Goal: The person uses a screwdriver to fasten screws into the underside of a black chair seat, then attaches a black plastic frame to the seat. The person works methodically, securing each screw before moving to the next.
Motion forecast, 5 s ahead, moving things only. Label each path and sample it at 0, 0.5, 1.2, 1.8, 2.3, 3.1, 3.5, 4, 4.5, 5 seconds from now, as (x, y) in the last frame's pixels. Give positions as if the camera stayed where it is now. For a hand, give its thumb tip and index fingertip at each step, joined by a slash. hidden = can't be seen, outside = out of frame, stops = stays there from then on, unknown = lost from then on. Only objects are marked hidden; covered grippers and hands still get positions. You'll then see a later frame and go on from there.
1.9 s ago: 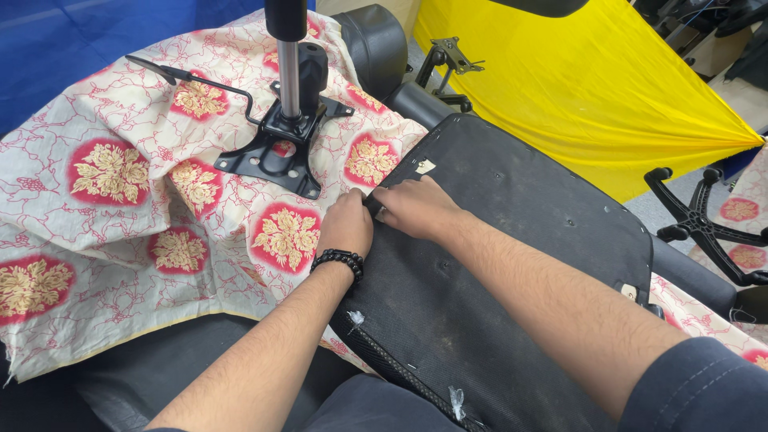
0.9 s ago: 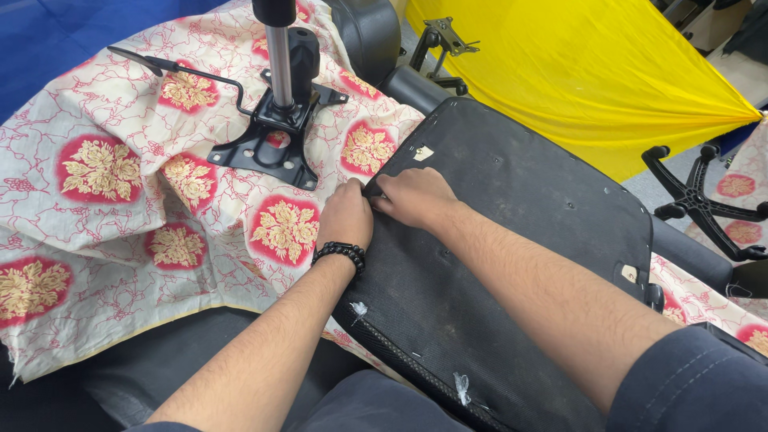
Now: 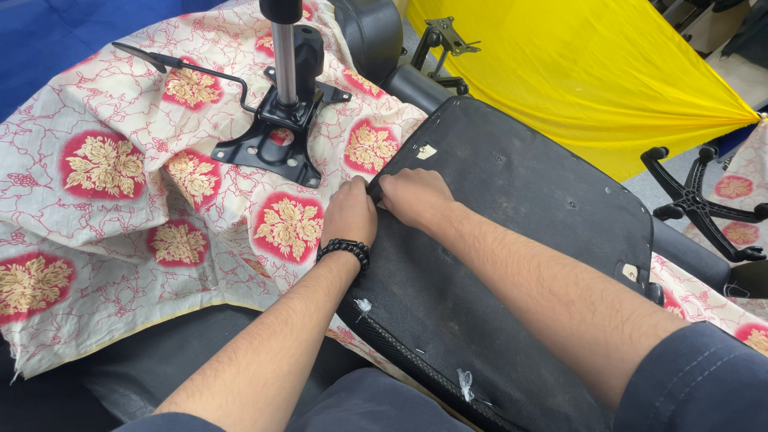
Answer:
right hand: (384, 203)/(393, 194) (384, 204)/(389, 196) (392, 200)/(385, 192) (385, 202)/(390, 190) (394, 199)/(387, 194) (389, 201)/(392, 190) (383, 201)/(385, 186) (398, 195)/(381, 189) (391, 191)/(381, 183) (388, 213)/(384, 194)

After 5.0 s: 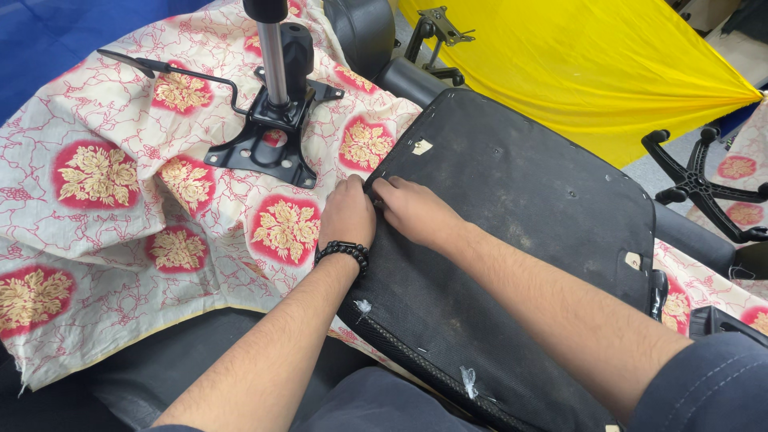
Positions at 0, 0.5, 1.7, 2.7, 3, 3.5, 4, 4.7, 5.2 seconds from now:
black-handled screwdriver: (659, 296) (659, 296) (688, 336) (510, 116) (495, 98) (504, 72) (493, 67) (470, 54) (483, 50)
left hand: (362, 194)/(358, 189) (482, 203)/(484, 186) (624, 268)/(635, 268) (459, 169)/(447, 166) (406, 148)/(398, 129) (411, 161)/(407, 141) (412, 162)/(406, 141) (422, 148)/(419, 138) (426, 141)/(423, 140)
right hand: (385, 211)/(380, 193) (578, 234)/(576, 227) (663, 304)/(668, 309) (461, 139)/(461, 151) (470, 114)/(468, 126) (467, 105)/(467, 108) (461, 103)/(461, 106) (444, 97)/(446, 99) (467, 78)/(465, 88)

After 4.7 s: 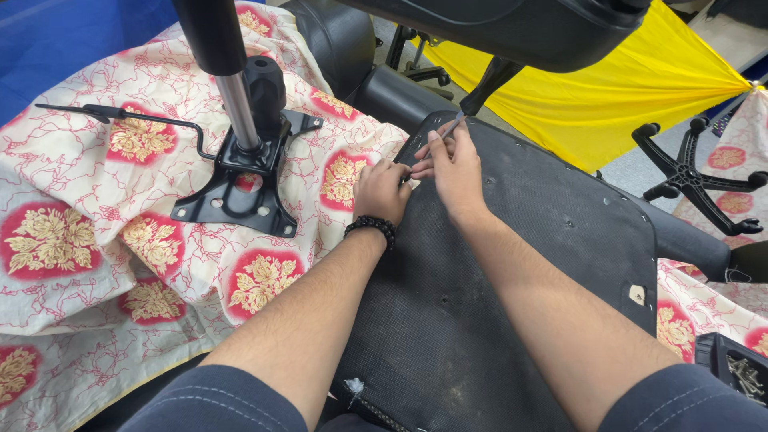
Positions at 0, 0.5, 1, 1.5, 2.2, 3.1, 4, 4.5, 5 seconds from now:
black-handled screwdriver: (464, 113) (473, 113) (469, 107) (455, 106) (461, 107) (463, 107) (459, 106) (453, 103) (451, 102)
left hand: (413, 184)/(409, 172) (417, 178)/(413, 174) (415, 175)/(410, 174) (414, 181)/(406, 177) (400, 188)/(401, 175) stops
right hand: (434, 134)/(436, 134) (459, 115)/(456, 122) (465, 94)/(463, 101) (446, 94)/(455, 90) (477, 98)/(470, 89) (477, 101)/(473, 97) (467, 100)/(465, 90) (465, 101)/(455, 93) (468, 97)/(450, 86)

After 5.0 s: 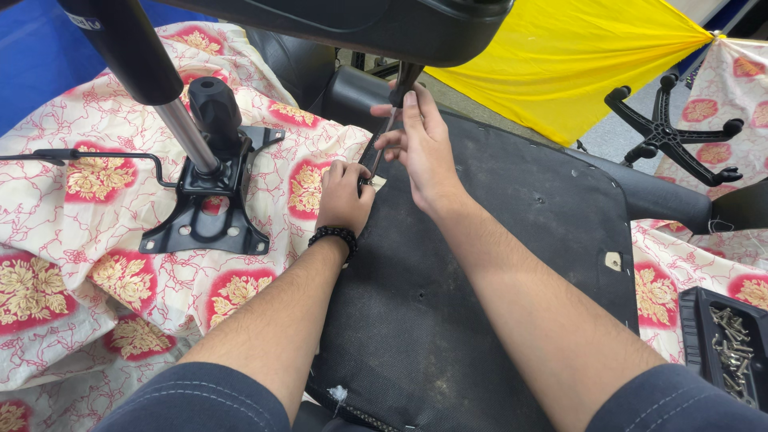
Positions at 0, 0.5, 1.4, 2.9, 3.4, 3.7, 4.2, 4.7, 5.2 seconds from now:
black-handled screwdriver: (398, 100) (402, 99) (405, 98) (403, 100) (407, 100) (517, 92) (661, 269) (644, 407) hidden
left hand: (367, 187)/(366, 176) (369, 188)/(367, 178) (368, 187)/(366, 177) (366, 183)/(365, 175) (373, 189)/(369, 175) (381, 184)/(371, 175) (374, 184)/(372, 162) (379, 185)/(366, 166) (363, 196)/(343, 201)
right hand: (412, 93)/(397, 84) (418, 89)/(402, 80) (418, 89)/(401, 85) (398, 91)/(404, 89) (424, 87)/(407, 89) (518, 99)/(502, 104) (655, 274)/(668, 292) (638, 249)/(649, 243) (367, 169)/(384, 166)

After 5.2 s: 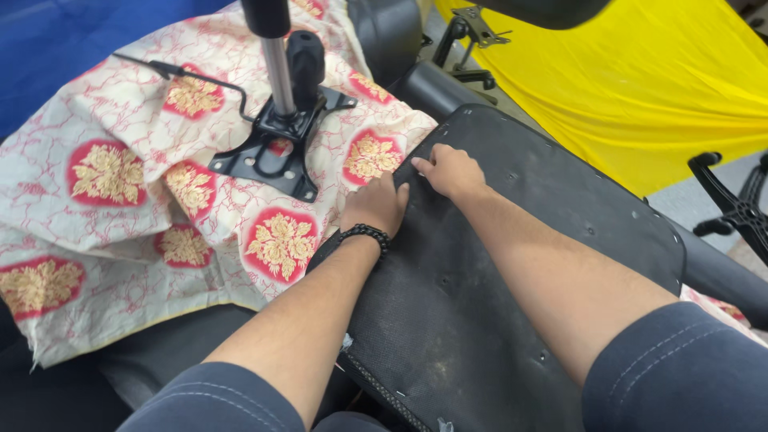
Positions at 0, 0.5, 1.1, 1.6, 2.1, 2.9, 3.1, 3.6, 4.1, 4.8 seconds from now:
right hand: (417, 162)/(433, 164) (418, 167)/(426, 159) (425, 163)/(427, 154) (424, 167)/(422, 157) (427, 167)/(420, 157) (430, 168)/(439, 163) (420, 171)/(420, 160) (422, 169)/(428, 153) (428, 174)/(417, 157) (423, 172)/(419, 159)

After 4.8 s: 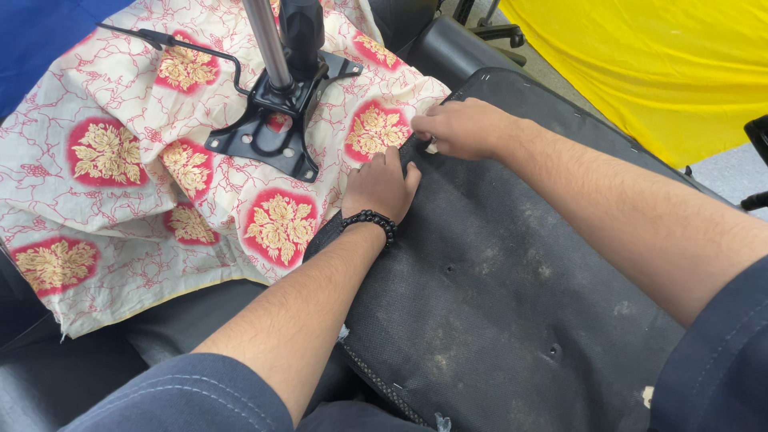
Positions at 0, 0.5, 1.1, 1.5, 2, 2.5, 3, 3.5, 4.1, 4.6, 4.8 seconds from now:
right hand: (429, 147)/(425, 133) (430, 145)/(436, 126) (433, 146)/(439, 129) (432, 148)/(443, 138) (426, 142)/(438, 131) (425, 146)/(425, 128) (426, 148)/(419, 133) (431, 146)/(428, 133) (431, 145)/(446, 136) (430, 141)/(444, 130) (429, 142)/(427, 132)

